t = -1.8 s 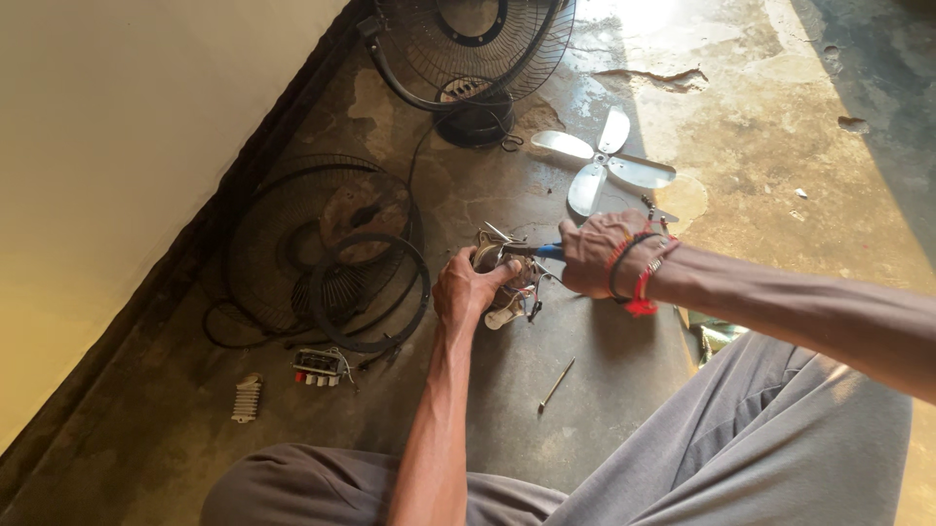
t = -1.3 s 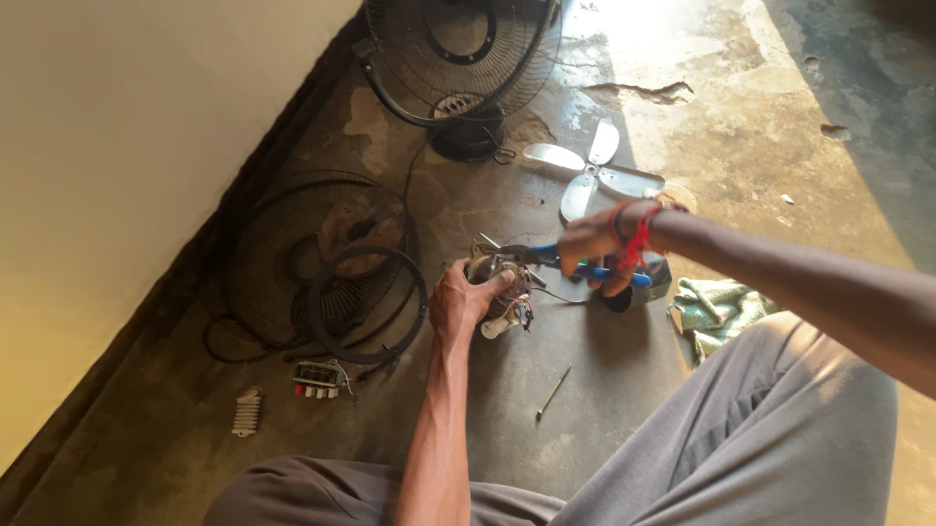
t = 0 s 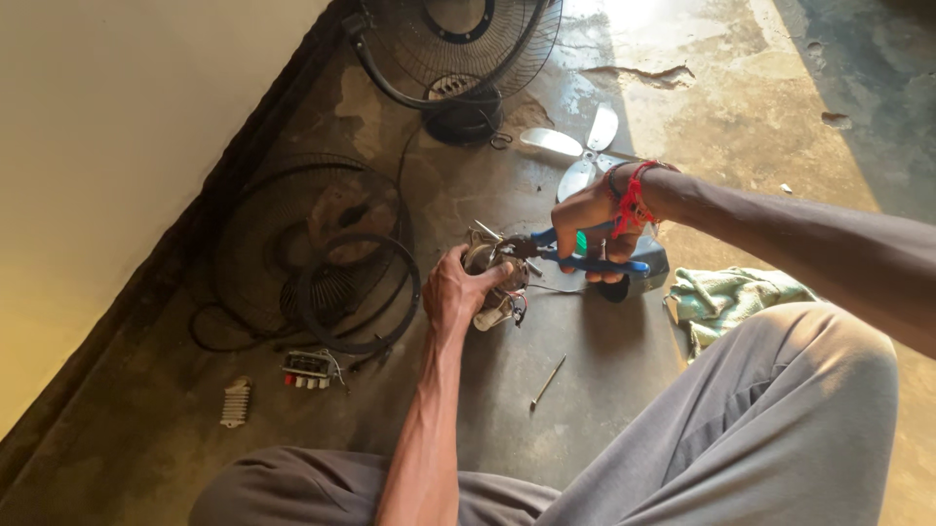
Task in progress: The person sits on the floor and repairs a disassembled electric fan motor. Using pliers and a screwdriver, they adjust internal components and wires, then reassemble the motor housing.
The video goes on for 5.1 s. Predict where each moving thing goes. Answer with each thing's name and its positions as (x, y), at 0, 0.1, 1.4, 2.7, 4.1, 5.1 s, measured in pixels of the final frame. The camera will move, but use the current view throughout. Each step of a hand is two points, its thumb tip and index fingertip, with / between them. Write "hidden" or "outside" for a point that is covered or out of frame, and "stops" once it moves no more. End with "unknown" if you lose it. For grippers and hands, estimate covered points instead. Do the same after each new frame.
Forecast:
blue-handled pliers: (556, 251) (557, 250) (602, 294) stops
long thin metal bolt: (547, 383) (547, 383) (543, 386) (448, 261) (440, 253) (440, 258)
left hand: (511, 270)/(466, 248) (510, 270)/(467, 249) (496, 278)/(458, 251) (424, 247)/(439, 270) (431, 236)/(432, 245) (428, 246)/(438, 254)
right hand: (566, 264)/(570, 275) (559, 262)/(566, 275) (549, 370)/(541, 359) (509, 282)/(507, 258) (516, 301)/(494, 261) (497, 307)/(505, 250)

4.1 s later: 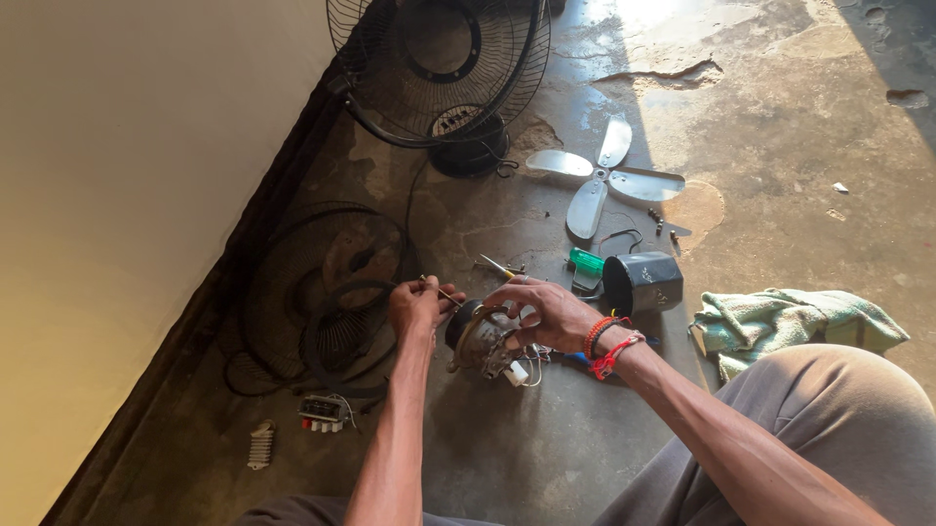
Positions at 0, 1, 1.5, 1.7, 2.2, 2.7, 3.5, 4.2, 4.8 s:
fan motor with wires: (484, 336) (496, 328) (512, 328) (511, 329) (511, 330) (512, 328) (508, 325) stops
long thin metal bolt: (442, 292) (443, 298) (465, 296) (465, 295) (464, 296) (465, 297) (459, 303) (460, 305) (455, 293)
left hand: (432, 276)/(435, 283) (430, 286)/(442, 293) (454, 286)/(451, 285) (454, 287)/(450, 288) (451, 288)/(448, 288) (456, 288)/(452, 288) (447, 293)/(445, 293) (451, 302)/(446, 301) (450, 286)/(443, 283)
right hand: (510, 348)/(485, 307) (488, 357)/(496, 293) (522, 358)/(518, 301) (522, 357)/(518, 301) (519, 357)/(516, 301) (522, 358)/(515, 300) (521, 352)/(513, 298) stops

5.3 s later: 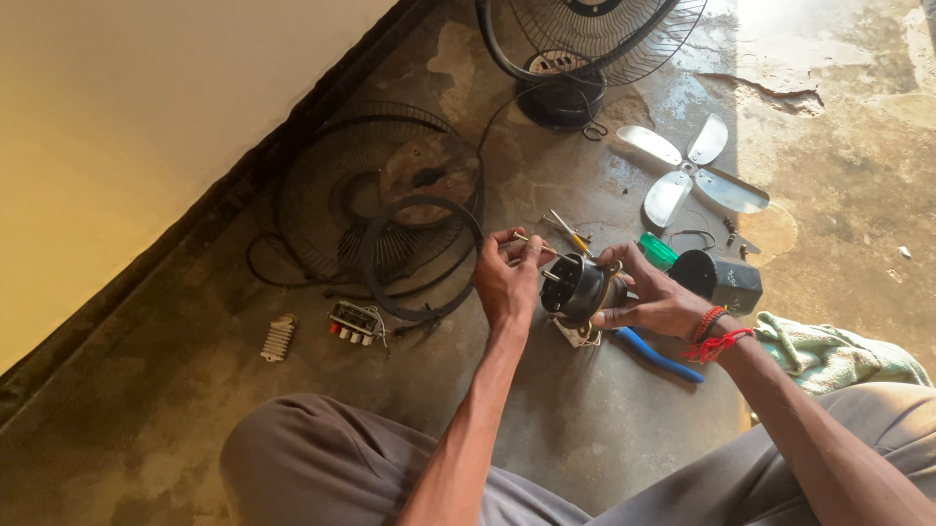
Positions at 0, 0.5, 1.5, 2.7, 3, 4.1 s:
fan motor with wires: (582, 289) (585, 289) (597, 286) (571, 284) (562, 287) (579, 287)
long thin metal bolt: (544, 247) (552, 250) (555, 251) (524, 243) (511, 250) hidden
left hand: (538, 239)/(524, 232) (543, 239)/(528, 230) (546, 242)/(534, 232) (533, 239)/(512, 237) (518, 250)/(503, 244) (511, 254)/(507, 257)
right hand: (598, 322)/(597, 268) (599, 320)/(598, 265) (620, 319)/(620, 265) (576, 327)/(581, 251) (570, 326)/(592, 257) (582, 324)/(597, 253)

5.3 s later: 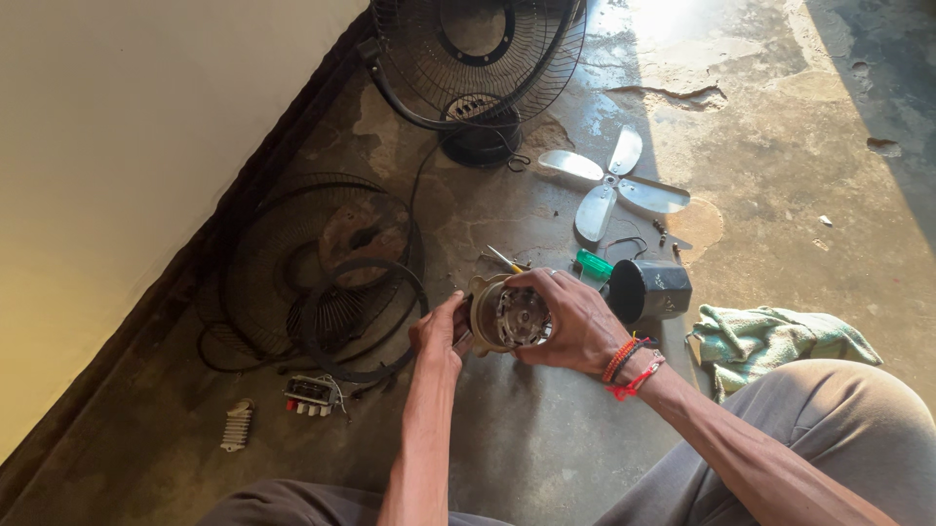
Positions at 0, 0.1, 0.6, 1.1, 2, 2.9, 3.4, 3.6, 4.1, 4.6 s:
fan motor with wires: (506, 313) (507, 313) (507, 318) (504, 318) (527, 307) (544, 287) (532, 295) (528, 292) (502, 315) (495, 324)
left hand: (459, 294)/(462, 298) (462, 295)/(466, 298) (478, 300)/(480, 306) (486, 322)/(484, 307) (488, 289)/(487, 295) (484, 271)/(484, 278) (484, 271)/(495, 288) (491, 274)/(495, 286) (507, 320)/(469, 300) (504, 322)/(473, 294)
right hand: (520, 354)/(513, 281) (519, 356)/(513, 281) (513, 356)/(498, 282) (511, 358)/(497, 278) (542, 257)/(545, 295) (565, 238)/(569, 276) (525, 267)/(550, 252) (508, 282)/(551, 246) (541, 257)/(546, 260) (557, 270)/(554, 263)

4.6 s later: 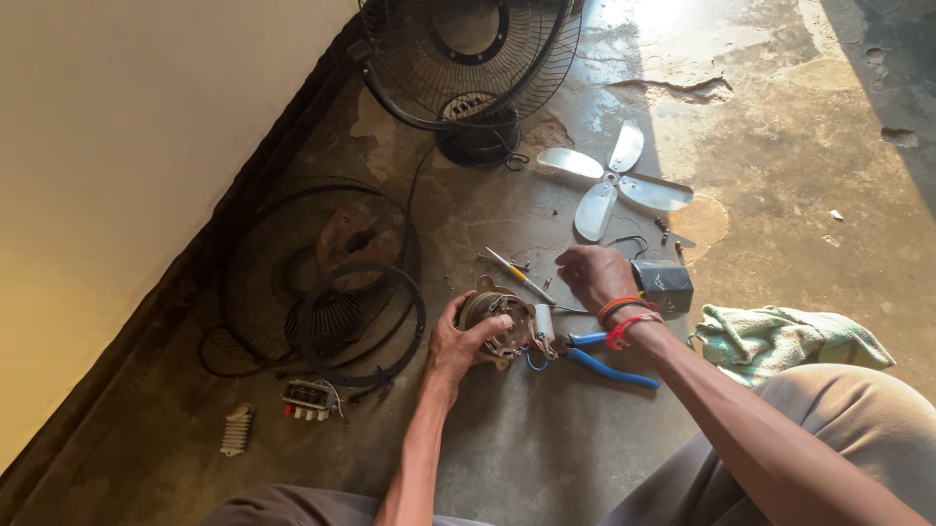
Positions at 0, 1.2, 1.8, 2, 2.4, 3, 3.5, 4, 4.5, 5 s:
right hand: (561, 268)/(559, 261) (509, 304)/(508, 291) (543, 294)/(514, 279) (546, 296)/(519, 293) (556, 301)/(514, 284) (558, 298)/(516, 278) (545, 297)/(526, 291) (553, 293)/(523, 284) (510, 302)/(512, 290) (592, 345)/(606, 331)

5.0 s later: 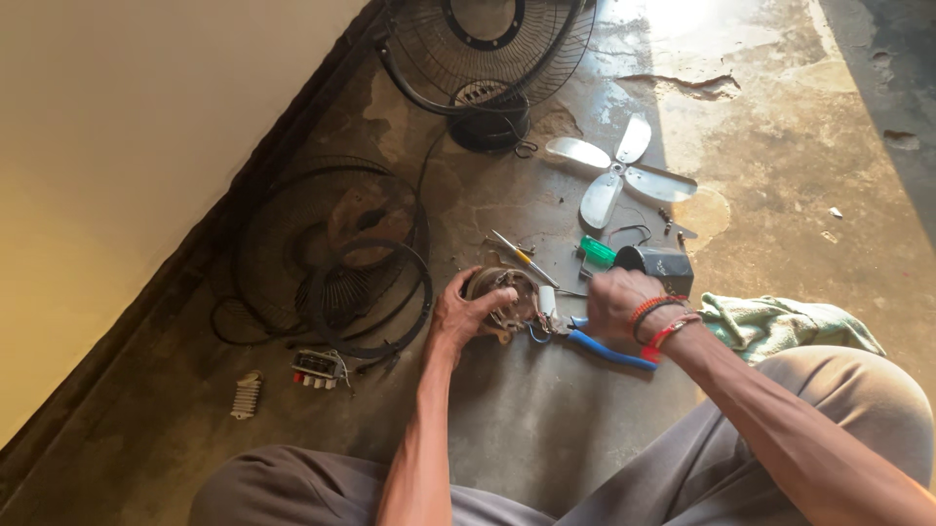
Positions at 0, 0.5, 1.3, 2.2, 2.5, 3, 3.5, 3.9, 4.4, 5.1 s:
fan motor with wires: (502, 298) (489, 282) (497, 283) (503, 283) (504, 283) (508, 283) (507, 278) stops
blue-handled pliers: (584, 335) (569, 332) (575, 275) (579, 320) (579, 324) (589, 328) (609, 322) (603, 323) stops
left hand: (510, 293)/(481, 266) (497, 281)/(464, 256) (510, 285)/(467, 251) (522, 296)/(480, 250) (519, 298)/(480, 251) (518, 305)/(487, 247) (519, 298)/(491, 241) stops
right hand: (596, 327)/(609, 315) (581, 356)/(596, 325) (593, 301)/(591, 271) (586, 328)/(573, 333) (587, 335)/(577, 343) (582, 339)/(565, 345) (597, 351)/(593, 343) (589, 347)/(582, 338) (587, 343)/(585, 332) (583, 345)/(571, 338)

